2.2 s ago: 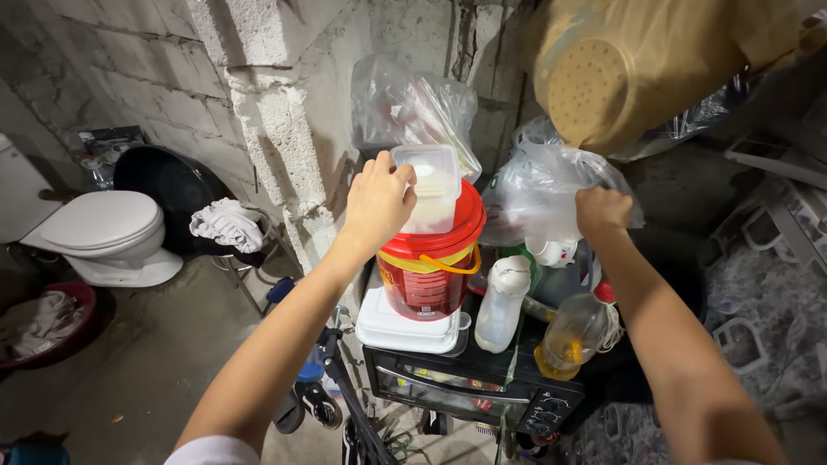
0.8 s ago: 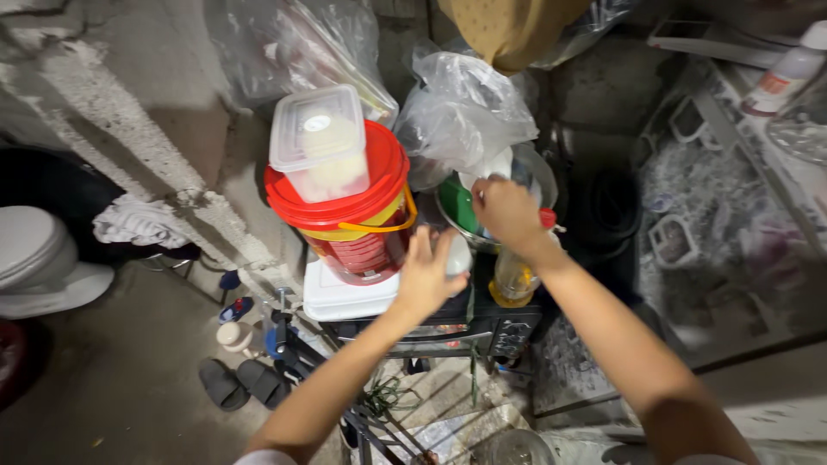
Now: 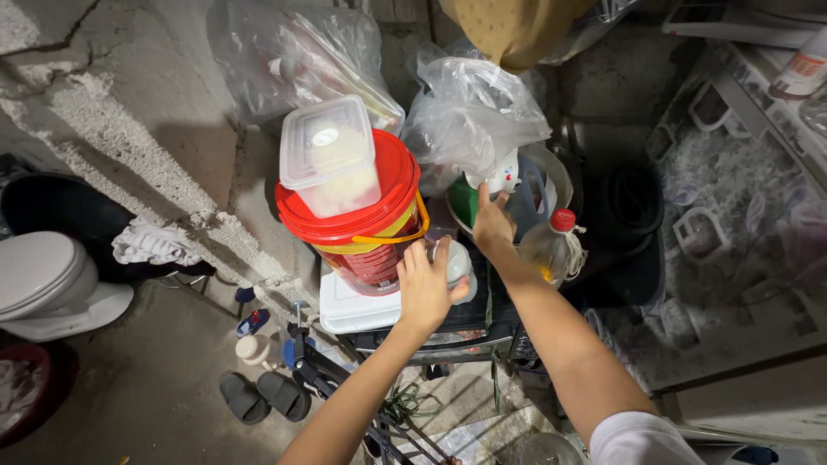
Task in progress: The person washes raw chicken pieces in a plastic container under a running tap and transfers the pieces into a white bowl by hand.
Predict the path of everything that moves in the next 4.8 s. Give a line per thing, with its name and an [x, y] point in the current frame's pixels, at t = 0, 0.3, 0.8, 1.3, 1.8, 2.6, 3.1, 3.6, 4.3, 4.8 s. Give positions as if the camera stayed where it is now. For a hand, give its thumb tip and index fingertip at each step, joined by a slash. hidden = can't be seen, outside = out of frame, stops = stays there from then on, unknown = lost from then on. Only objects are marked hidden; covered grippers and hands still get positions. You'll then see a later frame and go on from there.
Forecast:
translucent white plastic bag: [474, 116] [474, 116] [474, 116] [474, 116] [467, 112] [437, 88] [413, 89] [414, 88] [428, 102] [428, 102]
white dish with colored spots: [498, 172] [498, 172] [498, 172] hidden hidden [475, 170] [461, 166] [466, 171] [466, 164] [466, 159]
gray plate: hidden hidden hidden hidden hidden [499, 197] [499, 197] [499, 197] [499, 197] [512, 215]
clear plastic cup: hidden hidden hidden hidden hidden [531, 164] [545, 155] [550, 149] [612, 148] [559, 150]
left hand: [464, 281]/[446, 237] [476, 266]/[464, 220] [497, 230]/[501, 191] [539, 188]/[538, 184] [524, 177]/[526, 175] [484, 145]/[488, 143] [465, 137]/[470, 135] [459, 144]/[479, 133] [521, 158]/[530, 147] [504, 209]/[520, 191]
right hand: [483, 219]/[483, 190] [488, 201]/[490, 190] [589, 172]/[585, 173] [584, 184]/[579, 177] [577, 187]/[578, 178] [570, 177]/[571, 164] [527, 196]/[523, 180] [546, 190]/[538, 181] [564, 154]/[560, 146] [545, 175]/[538, 168]

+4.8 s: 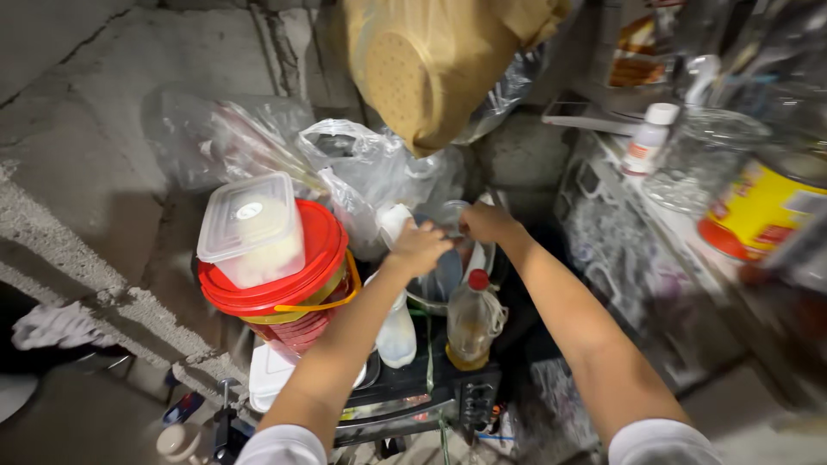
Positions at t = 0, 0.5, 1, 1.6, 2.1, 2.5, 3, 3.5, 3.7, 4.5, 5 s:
white bowl: [490, 244] [490, 244] [490, 244] [490, 244] [473, 251] [473, 242] [468, 244] [473, 248] [479, 254] [462, 246] hidden
gray plate: [439, 274] [433, 269] [433, 266] [435, 263] [431, 264] [426, 264] [421, 269] [419, 273] [420, 275] [434, 283] hidden
clear plastic cup: [454, 217] [492, 178] [492, 178] [492, 178] [492, 178] [492, 178] [492, 178] [492, 178] [492, 178] hidden hidden
left hand: [432, 269]/[446, 251] [425, 252]/[438, 251] [411, 254]/[436, 251] [416, 256]/[436, 249] [419, 255]/[432, 251] [416, 255]/[426, 253] [413, 258]/[421, 256] [412, 257]/[420, 252] [412, 261]/[419, 252] [400, 221]/[411, 219] outside/[309, 417]
right hand: [469, 235]/[463, 230] [445, 265]/[444, 260] [438, 277]/[437, 270] [433, 264]/[430, 259] [432, 269]/[419, 259] [439, 273]/[428, 262] [438, 277]/[425, 264] [441, 273]/[430, 259] [444, 272]/[438, 252] [450, 250]/[484, 229] outside/[359, 453]

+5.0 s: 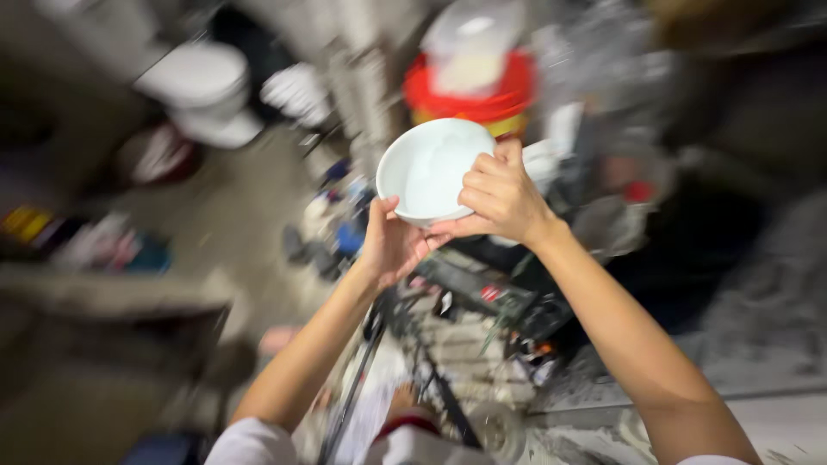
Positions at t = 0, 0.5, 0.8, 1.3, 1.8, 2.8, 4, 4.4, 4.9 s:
white bowl: [435, 171] [149, 311] [54, 344] outside outside [41, 57] [42, 113] outside outside
left hand: [392, 198]/[441, 189] [157, 350]/[195, 312] [90, 393]/[103, 365] [45, 346]/[49, 325] outside/[45, 208] [53, 76]/[102, 93] [51, 148]/[66, 141] outside/[10, 113] outside
right hand: [439, 236]/[475, 208] [221, 280]/[237, 268] [125, 303]/[115, 284] [39, 259]/[45, 261] [26, 151]/[10, 138] [99, 84]/[89, 59] [104, 128]/[105, 100] [42, 89]/[44, 73] outside

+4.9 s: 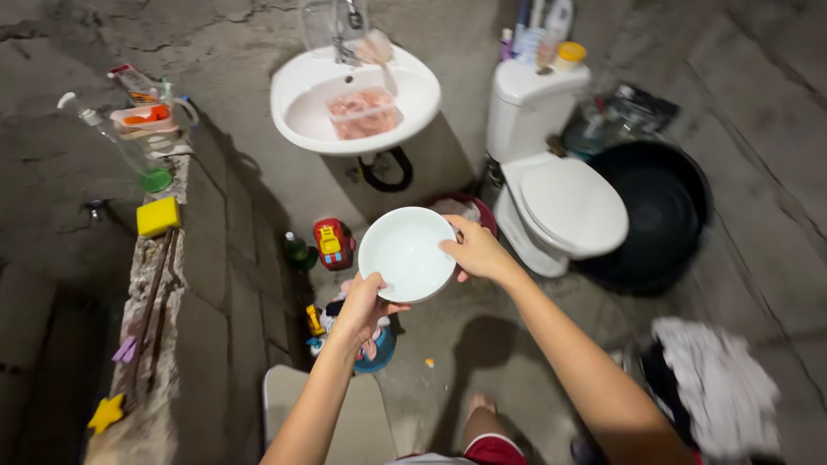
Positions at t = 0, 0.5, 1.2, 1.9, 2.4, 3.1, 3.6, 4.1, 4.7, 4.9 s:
white bowl: [407, 254] [342, 133] [307, 57] [311, 49] stops
raw chicken piece with skin: hidden hidden [355, 102] [361, 73] [360, 83] [362, 88] [362, 76] [358, 79] stops
left hand: [385, 279]/[391, 264] [339, 160]/[333, 150] [299, 74]/[304, 78] [296, 68]/[302, 79] [375, 106]/[363, 108] [365, 94]/[354, 83] [367, 88]/[359, 77] [363, 80]/[352, 78] [356, 82]/[346, 79] [353, 86]/[346, 84]
right hand: [443, 245]/[439, 223] [405, 129]/[400, 131] [361, 108]/[357, 97] [358, 69]/[354, 69] [364, 75]/[349, 67] [372, 91]/[369, 96] [364, 61]/[362, 74] [359, 71]/[358, 77] stops

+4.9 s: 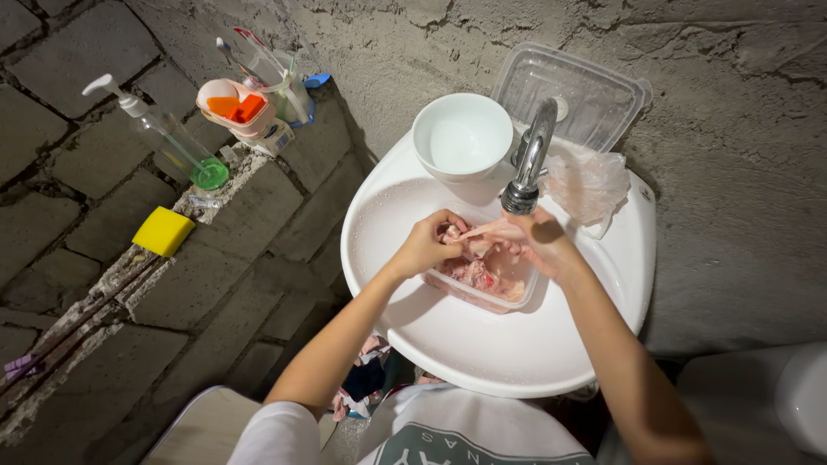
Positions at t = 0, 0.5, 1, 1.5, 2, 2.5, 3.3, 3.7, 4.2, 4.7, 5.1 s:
small raw chicken piece: hidden hidden hidden hidden hidden hidden [506, 233] [483, 239] [480, 233] [484, 241] [502, 247]
left hand: [462, 246]/[461, 228] [467, 225]/[465, 221] [480, 252]/[475, 217] [483, 244]/[473, 227] [480, 245]/[473, 226] [453, 234]/[453, 220] [499, 256]/[498, 209] [468, 223]/[471, 225] [473, 238]/[472, 226] [474, 230]/[486, 236] [498, 249]/[502, 251]
right hand: [506, 213]/[503, 211] [470, 249]/[485, 213] [504, 216]/[494, 207] [499, 215]/[492, 217] [498, 220]/[493, 219] [505, 295]/[501, 275] [512, 216]/[497, 214] [493, 240]/[487, 219] [492, 239]/[491, 208] [536, 179]/[535, 171] [535, 196]/[531, 177]

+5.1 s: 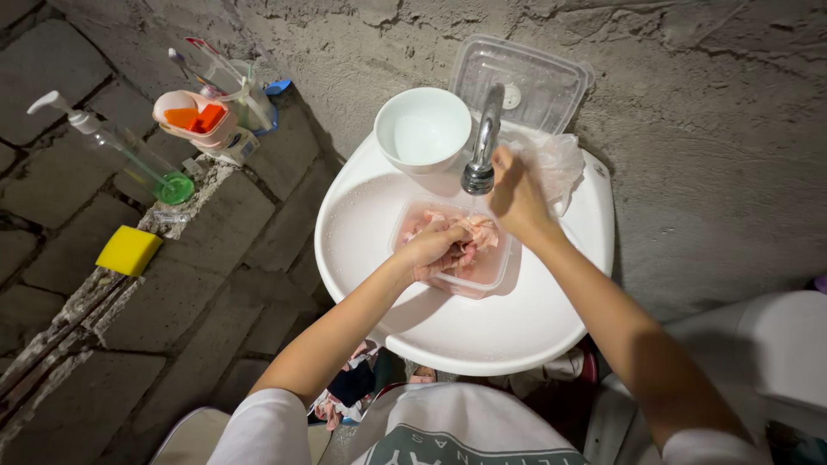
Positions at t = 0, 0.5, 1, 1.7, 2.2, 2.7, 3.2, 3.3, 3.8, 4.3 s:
small raw chicken piece: [473, 234] [471, 226] [458, 223] [477, 221] [447, 180] [447, 191] [421, 134] stops
left hand: [468, 235]/[472, 237] [471, 229]/[472, 226] [463, 250]/[453, 222] [471, 221]/[483, 218] [449, 196]/[442, 185] [444, 189]/[450, 188] [426, 113]/[421, 113] [423, 128]/[421, 120] [440, 238]/[451, 221] [459, 245]/[460, 200]
right hand: [497, 180]/[492, 162] [477, 224]/[470, 211] [454, 235]/[462, 222] [487, 217]/[480, 209] [483, 243]/[477, 227] [452, 267]/[454, 230] [452, 258]/[456, 220] [448, 240]/[457, 214] [447, 272]/[461, 260] [470, 225]/[465, 225]

